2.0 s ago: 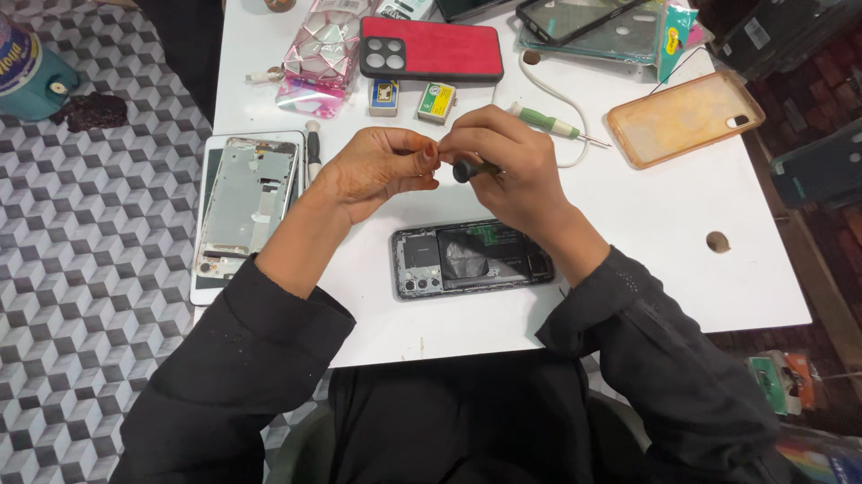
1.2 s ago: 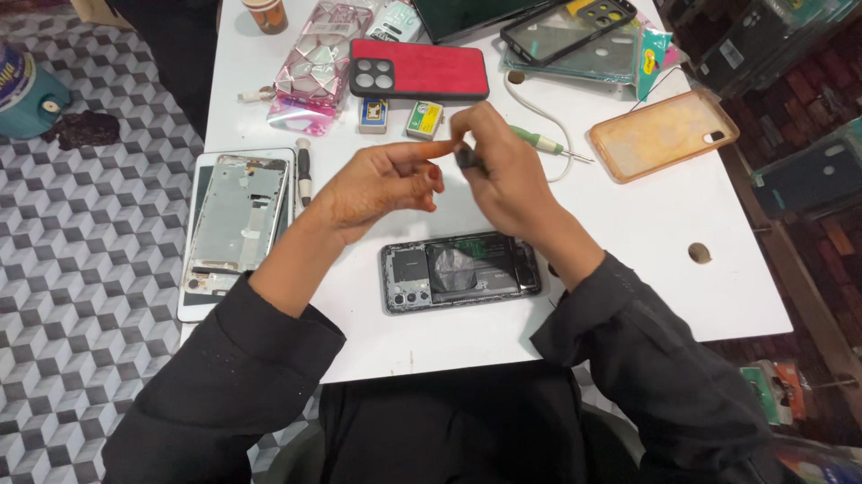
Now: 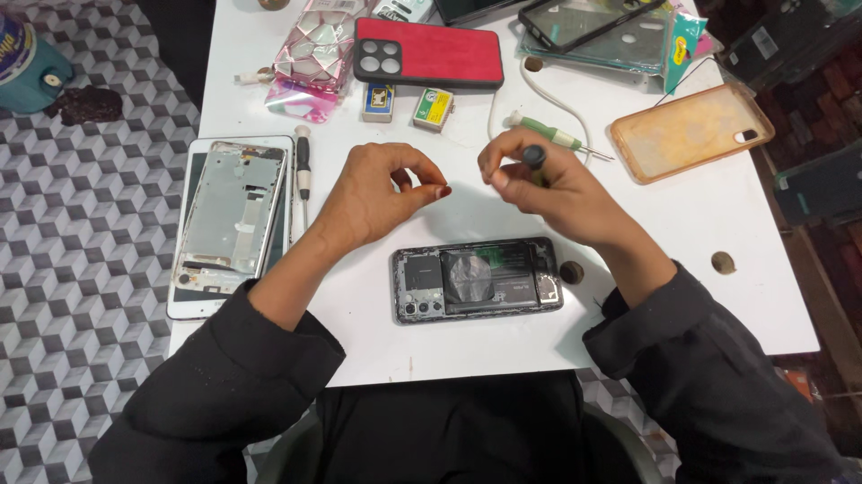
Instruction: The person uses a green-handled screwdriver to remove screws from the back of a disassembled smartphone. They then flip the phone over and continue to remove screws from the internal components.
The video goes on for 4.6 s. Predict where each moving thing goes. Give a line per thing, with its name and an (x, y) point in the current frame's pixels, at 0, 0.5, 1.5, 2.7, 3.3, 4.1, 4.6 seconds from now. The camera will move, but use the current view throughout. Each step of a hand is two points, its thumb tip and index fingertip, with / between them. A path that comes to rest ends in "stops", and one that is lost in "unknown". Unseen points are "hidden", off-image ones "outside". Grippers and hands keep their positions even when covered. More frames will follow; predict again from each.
black and green precision screwdriver: (539, 168) (459, 247) (472, 239) (479, 161) (470, 166) (452, 193) (445, 215)
left hand: (442, 193)/(439, 186) (431, 201)/(439, 192) (434, 217)/(442, 208) (428, 249)/(434, 238) (422, 248)/(435, 240) (429, 253)/(431, 241) (421, 250)/(425, 241)
right hand: (495, 182)/(489, 174) (449, 261)/(434, 249) (452, 250)/(443, 240) (467, 181)/(515, 98) (453, 206)/(500, 109) (445, 231)/(463, 149) (447, 238)/(456, 185)

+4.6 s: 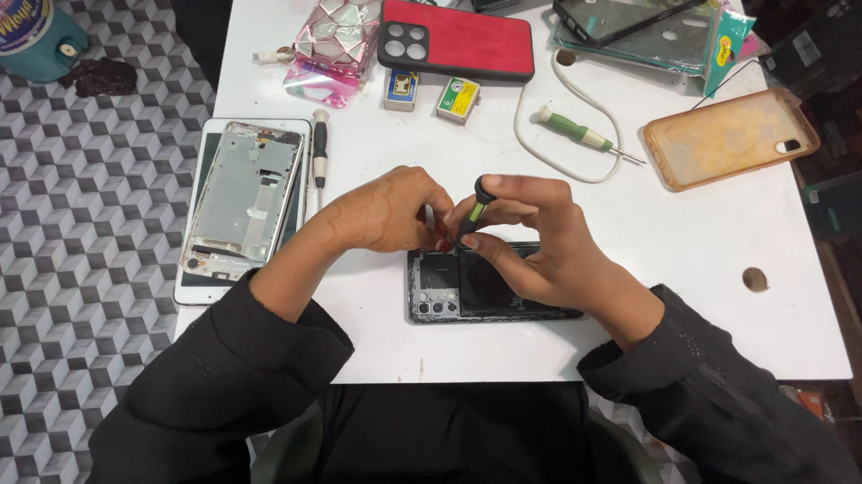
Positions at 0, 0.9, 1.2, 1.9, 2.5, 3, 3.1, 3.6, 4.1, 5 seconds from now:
black and green precision screwdriver: (474, 215) (473, 223) (484, 224) (487, 209) (494, 213) (492, 199) (490, 203) (505, 201) (557, 191) (505, 233)
left hand: (440, 247)/(445, 238) (384, 199)/(373, 189) (383, 186)/(381, 187) (436, 159)/(420, 164) (469, 215)/(449, 206) (465, 214)/(451, 208) (466, 216)/(448, 208) (466, 213)/(448, 203) (476, 199)/(458, 191) (471, 238)/(456, 230)
right hand: (473, 238)/(490, 184) (486, 233)/(500, 210) (463, 247)/(503, 192) (501, 205)/(516, 179) (494, 211)/(536, 177) (495, 202)/(530, 158) (507, 204)/(528, 169) (500, 195)/(557, 159) (520, 202)/(564, 129) (497, 231)/(479, 220)

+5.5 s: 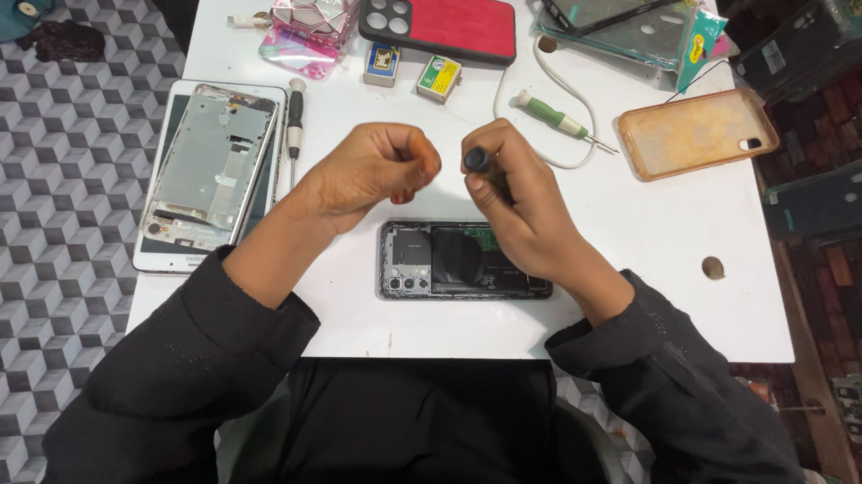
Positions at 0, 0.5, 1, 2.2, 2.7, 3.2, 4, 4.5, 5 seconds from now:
black and green precision screwdriver: (488, 171) (502, 166) (444, 226) (417, 263) (418, 265) (420, 265) (416, 261) (433, 222) (430, 228)
left hand: (433, 167)/(427, 175) (429, 144)/(417, 159) (420, 127)/(410, 148) (417, 118)/(415, 137) stops
right hand: (466, 175)/(471, 168) (475, 171)/(482, 166) (424, 240)/(425, 227) (413, 280)/(398, 264) (423, 276)/(402, 265) (426, 276)/(403, 264) (414, 271)/(399, 259) (450, 212)/(471, 173) (447, 216)/(465, 184)

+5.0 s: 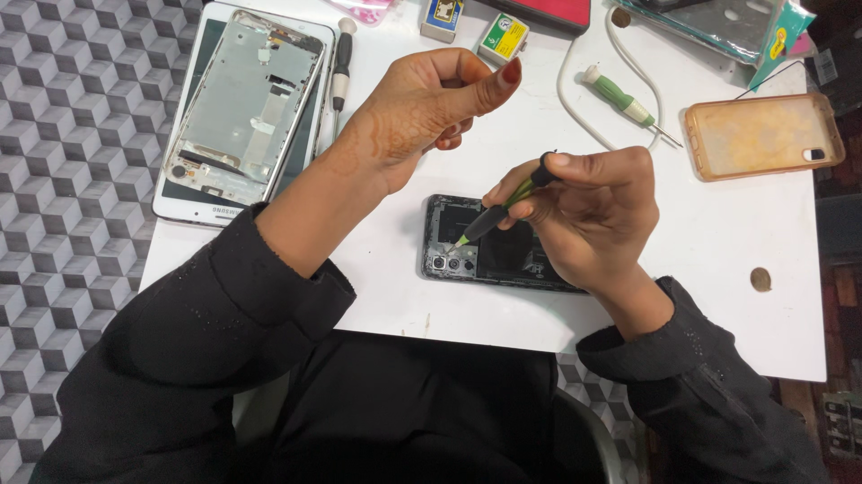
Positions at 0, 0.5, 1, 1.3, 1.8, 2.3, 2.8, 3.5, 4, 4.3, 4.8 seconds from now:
black and green precision screwdriver: (504, 206) (491, 221) (494, 230) (482, 224) (493, 225) (485, 227) (494, 239) (486, 238) (494, 231) (499, 246) (522, 195)
left hand: (510, 79)/(491, 103) (510, 80)/(491, 106) (511, 81)/(488, 104) (511, 78)/(487, 104) (378, 70)/(377, 72) (378, 119)/(376, 117) (428, 123)/(442, 114) (470, 221)/(464, 225) (423, 253)/(417, 242) (419, 246)/(422, 248) (428, 256)/(419, 243)
right hand: (520, 194)/(559, 162) (498, 218)/(517, 182) (468, 254)/(531, 200) (471, 239)/(511, 190) (473, 248)/(532, 203) (490, 238)/(539, 214) (496, 235)/(539, 224) (463, 268)/(519, 220) (472, 241)/(520, 205) (472, 269)/(516, 219) (494, 209)/(589, 164)

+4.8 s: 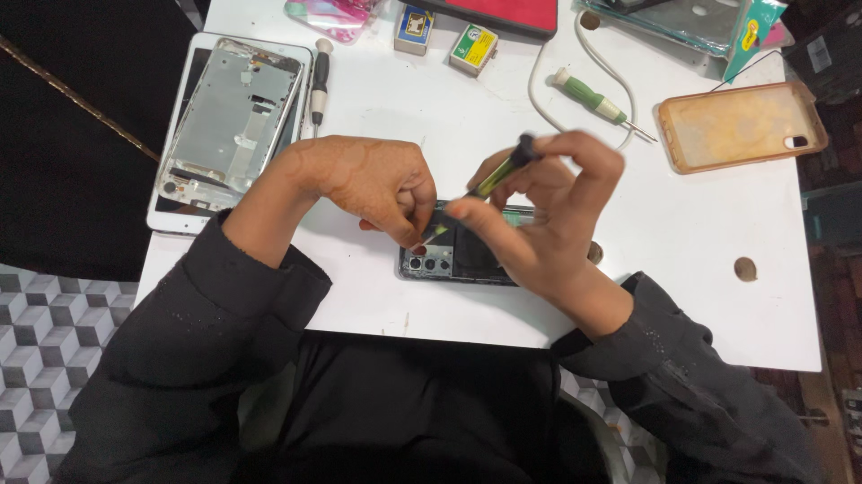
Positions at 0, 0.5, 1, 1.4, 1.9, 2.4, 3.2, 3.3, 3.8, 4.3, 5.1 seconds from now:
black and green precision screwdriver: (482, 188) (539, 142) (523, 203) (512, 202) (578, 144) (481, 230) (496, 163) (527, 154) (487, 185) (485, 192) (483, 246)
left hand: (410, 254)/(402, 243) (450, 179)/(448, 162) (461, 196)/(453, 183) (464, 196)/(457, 182) (466, 183)/(496, 133) (438, 74)/(430, 55) (436, 76)/(435, 70) (437, 75)/(434, 69) (436, 79)/(440, 71) (439, 76)/(442, 72) (439, 247)/(477, 238)
right hand: (461, 204)/(537, 155) (489, 158)/(516, 96) (464, 192)/(474, 183) (491, 176)/(476, 172) (515, 125)/(521, 122) (456, 257)/(462, 240) (479, 180)/(467, 181) (502, 174)/(486, 166) (495, 185)/(522, 126) (493, 187)/(517, 131) (463, 270)/(496, 224)

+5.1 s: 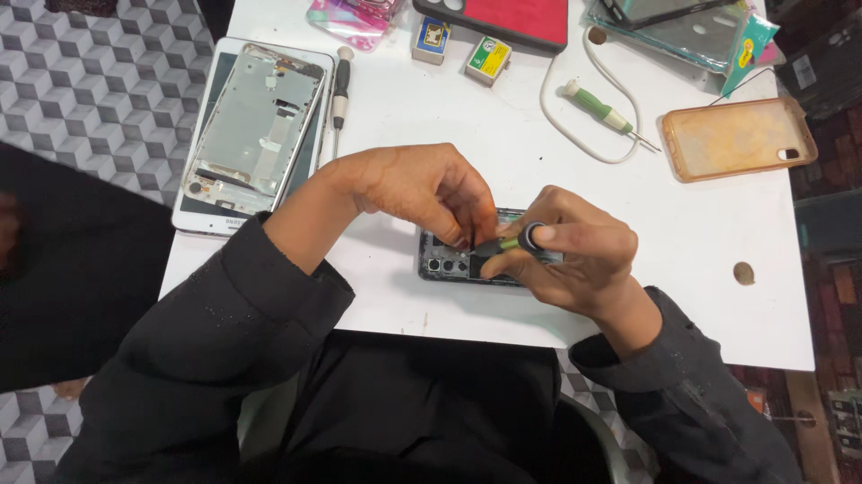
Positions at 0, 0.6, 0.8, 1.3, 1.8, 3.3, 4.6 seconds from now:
black and green precision screwdriver: (505, 243) (512, 227) (517, 229) (520, 225) (518, 226) (510, 233) (527, 267)
left hand: (454, 246)/(491, 238) (367, 125)/(366, 120) (392, 177)/(385, 156) (393, 169)/(384, 162) (382, 160)/(380, 163) (468, 149)/(447, 139) (439, 256)/(430, 255)
right hand: (481, 269)/(523, 221) (519, 234)/(557, 208) (504, 239)/(561, 202) (519, 232)/(565, 196) (518, 234)/(563, 196) (525, 236)/(559, 218) (519, 271)/(584, 271)

